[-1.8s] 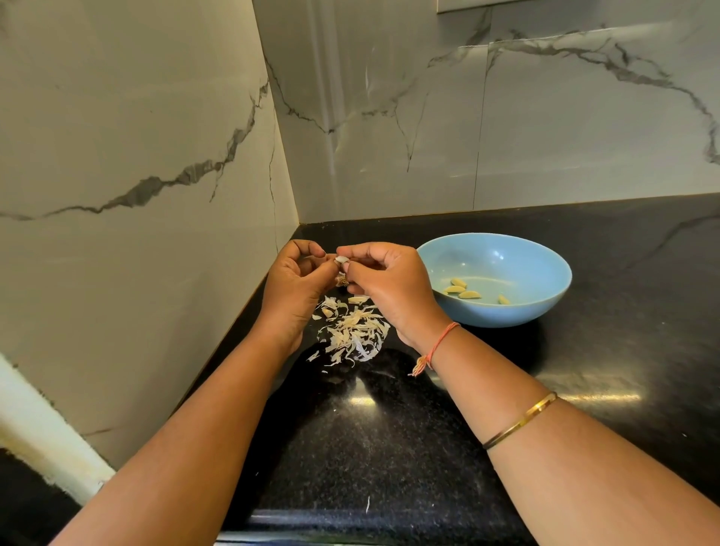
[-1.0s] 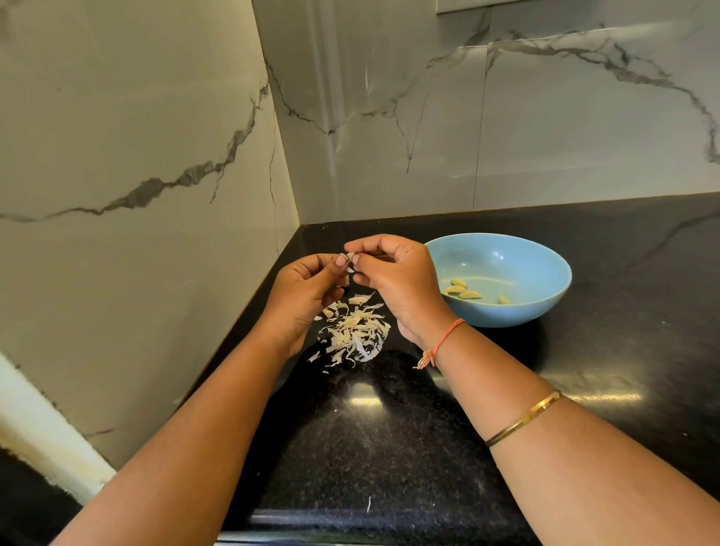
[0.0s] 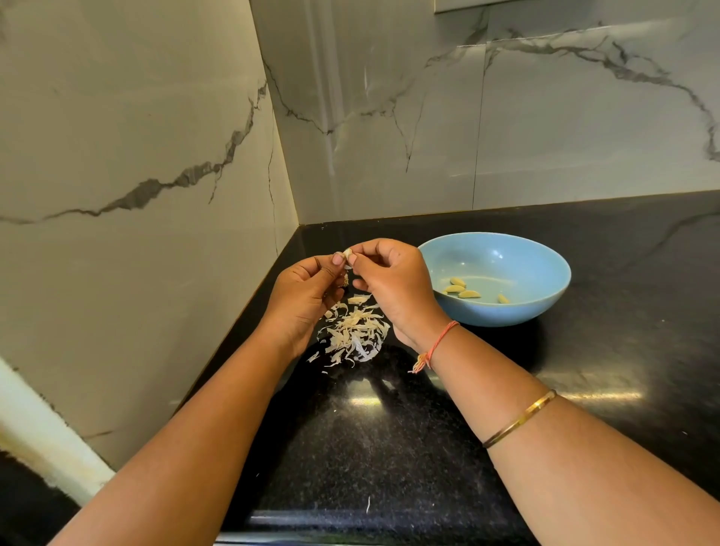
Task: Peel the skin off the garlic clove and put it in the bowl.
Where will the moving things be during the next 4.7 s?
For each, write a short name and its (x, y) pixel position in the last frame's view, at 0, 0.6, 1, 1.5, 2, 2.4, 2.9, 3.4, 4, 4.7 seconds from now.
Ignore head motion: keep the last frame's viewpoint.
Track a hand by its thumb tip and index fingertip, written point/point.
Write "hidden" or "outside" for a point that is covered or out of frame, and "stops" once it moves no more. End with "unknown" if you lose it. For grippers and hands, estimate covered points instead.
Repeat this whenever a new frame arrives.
left hand: (340, 254)/(350, 258) (343, 256)/(353, 264) (343, 256)/(352, 263) (343, 257)/(355, 261) (342, 255)/(350, 259) (342, 258)/(353, 253) (342, 257)/(350, 252) (333, 255)/(337, 241) (342, 265)/(345, 243) (341, 256)/(347, 263)
right hand: (350, 252)/(345, 251) (355, 252)/(346, 251) (354, 252)/(347, 254) (358, 251)/(348, 255) (350, 251)/(347, 252) (354, 251)/(355, 257) (357, 253)/(357, 259) (356, 247)/(353, 252) (354, 249)/(350, 253) (348, 255)/(348, 254)

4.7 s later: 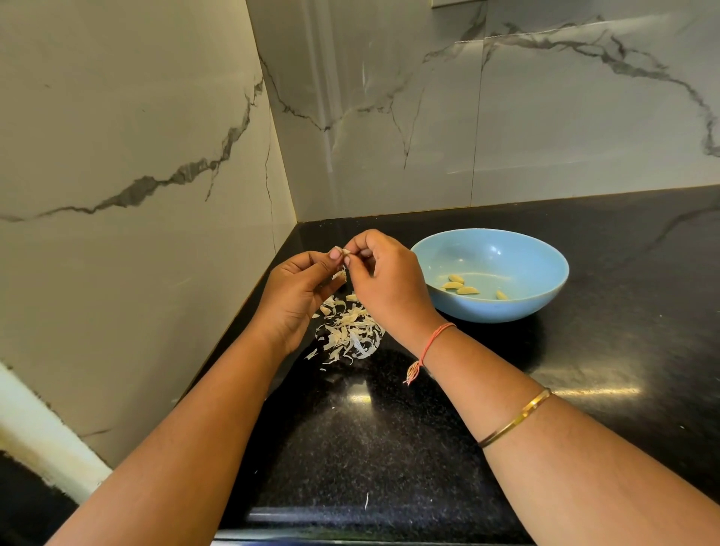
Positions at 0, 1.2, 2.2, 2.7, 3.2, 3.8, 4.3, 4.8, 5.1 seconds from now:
small garlic clove: (343, 253) (343, 254) hidden hidden hidden (349, 263) (335, 258) (345, 265) (354, 264)
left hand: (338, 253)/(345, 260) (338, 250)/(347, 254) (319, 258)/(312, 254) (301, 256)/(318, 252) (306, 258)/(323, 253) (346, 269)/(346, 255) (329, 257)/(321, 241) (342, 266)/(339, 247) (339, 263)/(336, 250)
right hand: (346, 252)/(345, 251) (351, 254)/(343, 258) (339, 283)/(346, 281) (353, 328)/(341, 329) (355, 339)/(340, 338) (354, 265)/(355, 251) (358, 272)/(358, 270) (347, 264)/(346, 258) (359, 258)/(352, 255)

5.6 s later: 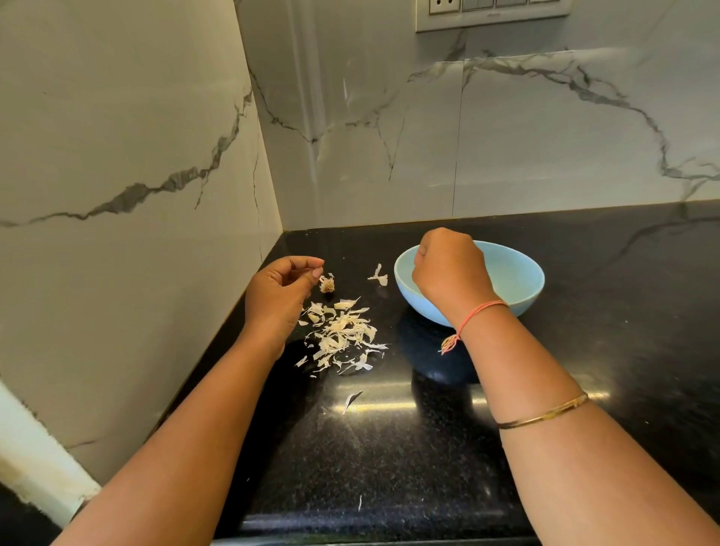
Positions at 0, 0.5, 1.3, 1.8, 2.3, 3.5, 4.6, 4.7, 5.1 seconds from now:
pale garlic clove: (344, 304) (344, 304) (341, 288) (339, 277) (333, 274) (338, 271) (338, 279) (339, 278) (330, 261)
left hand: (316, 267)/(322, 258) (305, 260)/(317, 255) (308, 260)/(315, 261) (327, 272)/(337, 271) (326, 269)/(327, 261) (339, 277)/(340, 269) (334, 282)/(340, 270) (335, 281)/(345, 268) (332, 269)/(335, 258)
right hand: (419, 258)/(422, 249) (363, 259)/(354, 256) (354, 306)/(336, 293) (338, 277)/(333, 277) (333, 271)/(325, 265) (344, 254)/(339, 257) (342, 270)/(339, 281) (345, 271)/(338, 280) (347, 266)/(340, 274)

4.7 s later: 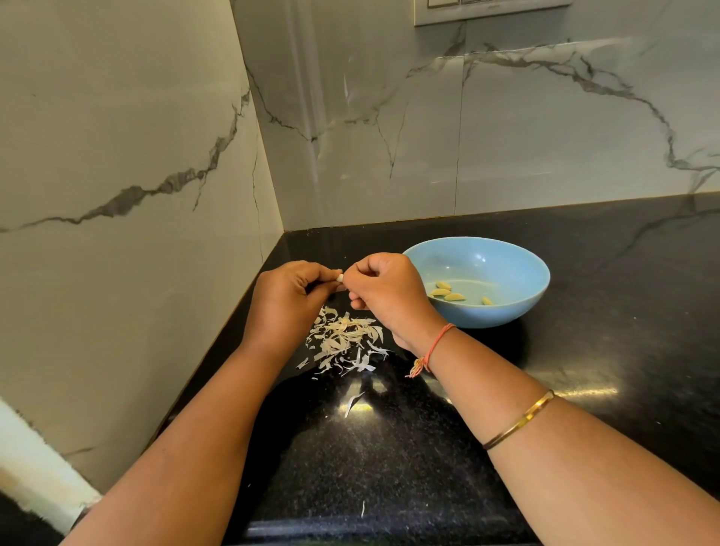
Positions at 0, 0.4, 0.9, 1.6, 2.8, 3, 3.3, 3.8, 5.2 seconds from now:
pale garlic clove: (340, 278) (330, 261) (319, 256) (335, 262) (340, 263) (338, 261) (339, 260) (341, 263) (316, 251)
left hand: (336, 281)/(345, 268) (332, 269)/(335, 258) (321, 265)/(327, 248) (328, 270)/(332, 259) (335, 275)/(341, 262) (333, 274)/(338, 261) (333, 272)/(338, 260) (336, 275)/(341, 265) (313, 260)/(316, 250)
right hand: (345, 270)/(339, 280) (347, 265)/(341, 274) (344, 272)/(351, 291) (346, 268)/(349, 276) (350, 259)/(338, 259) (350, 257)/(338, 259) (347, 258)/(339, 258) (347, 259)/(339, 262) (336, 272)/(338, 282)

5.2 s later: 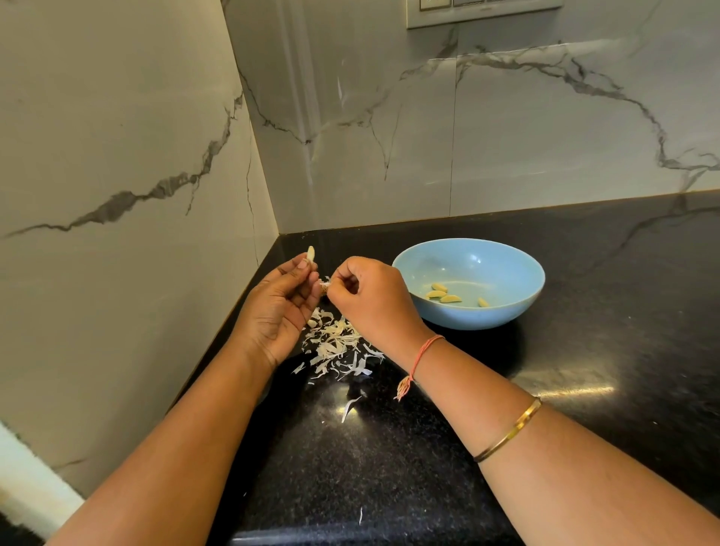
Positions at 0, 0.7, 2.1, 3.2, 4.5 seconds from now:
pale garlic clove: (311, 254) (325, 267) (352, 245) (347, 251) (337, 252)
left hand: (308, 264)/(310, 254) (318, 269)/(319, 259) (346, 242)/(348, 236) (340, 246)/(342, 240) (331, 246)/(331, 244)
right hand: (331, 275)/(333, 286) (346, 268)/(337, 267) (361, 241)/(354, 244) (357, 246)/(346, 248) (348, 266)/(339, 267)

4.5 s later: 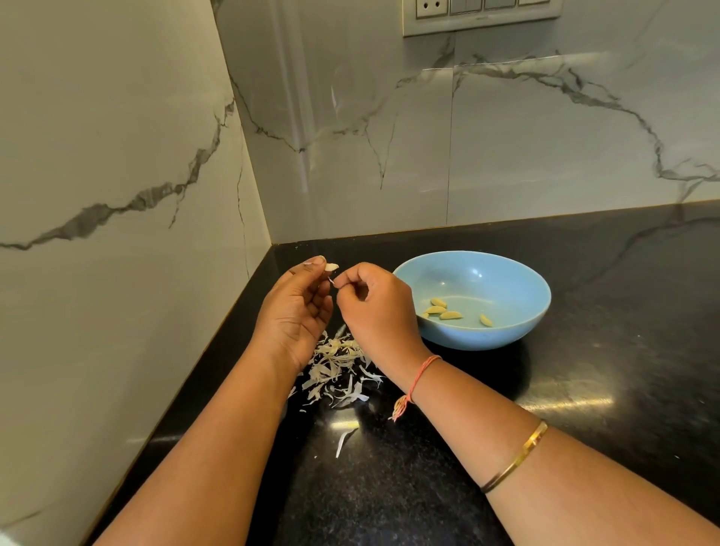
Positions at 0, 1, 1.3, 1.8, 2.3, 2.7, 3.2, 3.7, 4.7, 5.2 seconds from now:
pale garlic clove: (331, 267) (336, 270) (340, 275) (313, 273) (329, 278) (328, 281) (321, 281) (331, 280) stops
left hand: (325, 261)/(325, 258) (331, 261)/(329, 258) (335, 271)/(336, 265) (306, 269)/(307, 260) (320, 272)/(324, 266) (322, 277)/(329, 277) (315, 279)/(324, 282) (300, 292)/(316, 279) (330, 274)/(336, 273) (330, 277)/(336, 274)
right hand: (343, 282)/(333, 283) (348, 266)/(342, 270) (350, 261)/(346, 268) (333, 275)/(334, 292) (329, 277)/(331, 280) (332, 278)/(329, 282) (328, 279)/(322, 277) (335, 280)/(329, 272) (335, 277)/(325, 253) (333, 278)/(329, 252)

